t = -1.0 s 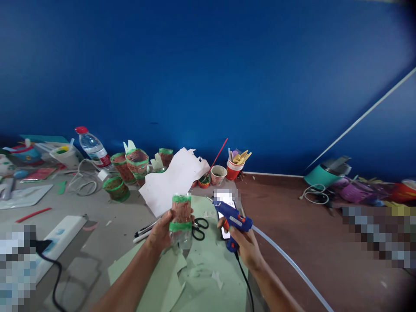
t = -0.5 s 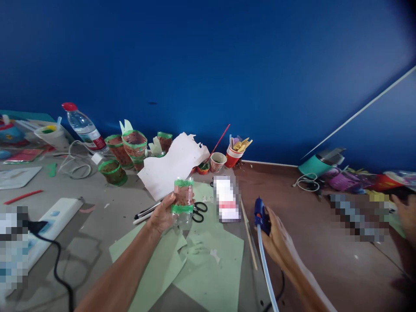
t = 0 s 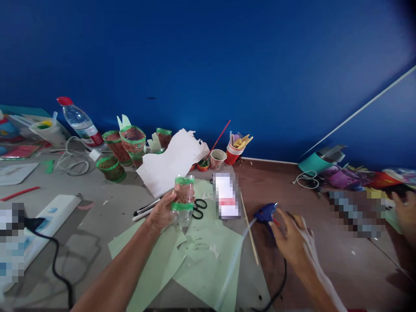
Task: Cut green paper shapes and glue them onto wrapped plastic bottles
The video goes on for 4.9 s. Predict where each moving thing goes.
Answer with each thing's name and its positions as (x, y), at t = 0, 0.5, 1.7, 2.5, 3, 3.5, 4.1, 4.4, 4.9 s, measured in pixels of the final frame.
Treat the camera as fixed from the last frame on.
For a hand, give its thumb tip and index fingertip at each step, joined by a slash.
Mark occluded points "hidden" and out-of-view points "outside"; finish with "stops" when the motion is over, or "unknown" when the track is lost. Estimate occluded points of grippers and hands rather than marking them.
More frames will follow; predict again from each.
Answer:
plastic bottle wrapped in brown with green bands: (184, 200) (185, 201) (188, 203) (192, 208) (194, 208) (194, 209) (188, 205) (189, 207) (191, 209)
small light green paper cutout: (198, 244) (192, 242) (210, 183) (210, 187) (207, 184) (204, 182) (198, 180) (198, 182) (201, 183)
left hand: (176, 193)/(187, 191) (177, 195)/(189, 191) (180, 199)/(191, 194) (187, 203)/(196, 198) (189, 204)/(197, 202) (188, 204)/(197, 201) (179, 201)/(192, 197) (180, 202)/(193, 197) (184, 205)/(196, 198)
right hand: (271, 221)/(272, 210) (198, 245)/(197, 244) (214, 182)/(207, 182) (212, 186)/(202, 187) (211, 186)/(202, 187) (211, 186)/(203, 189) (207, 187)/(203, 177) (203, 189)/(199, 179) (202, 189)/(201, 176)

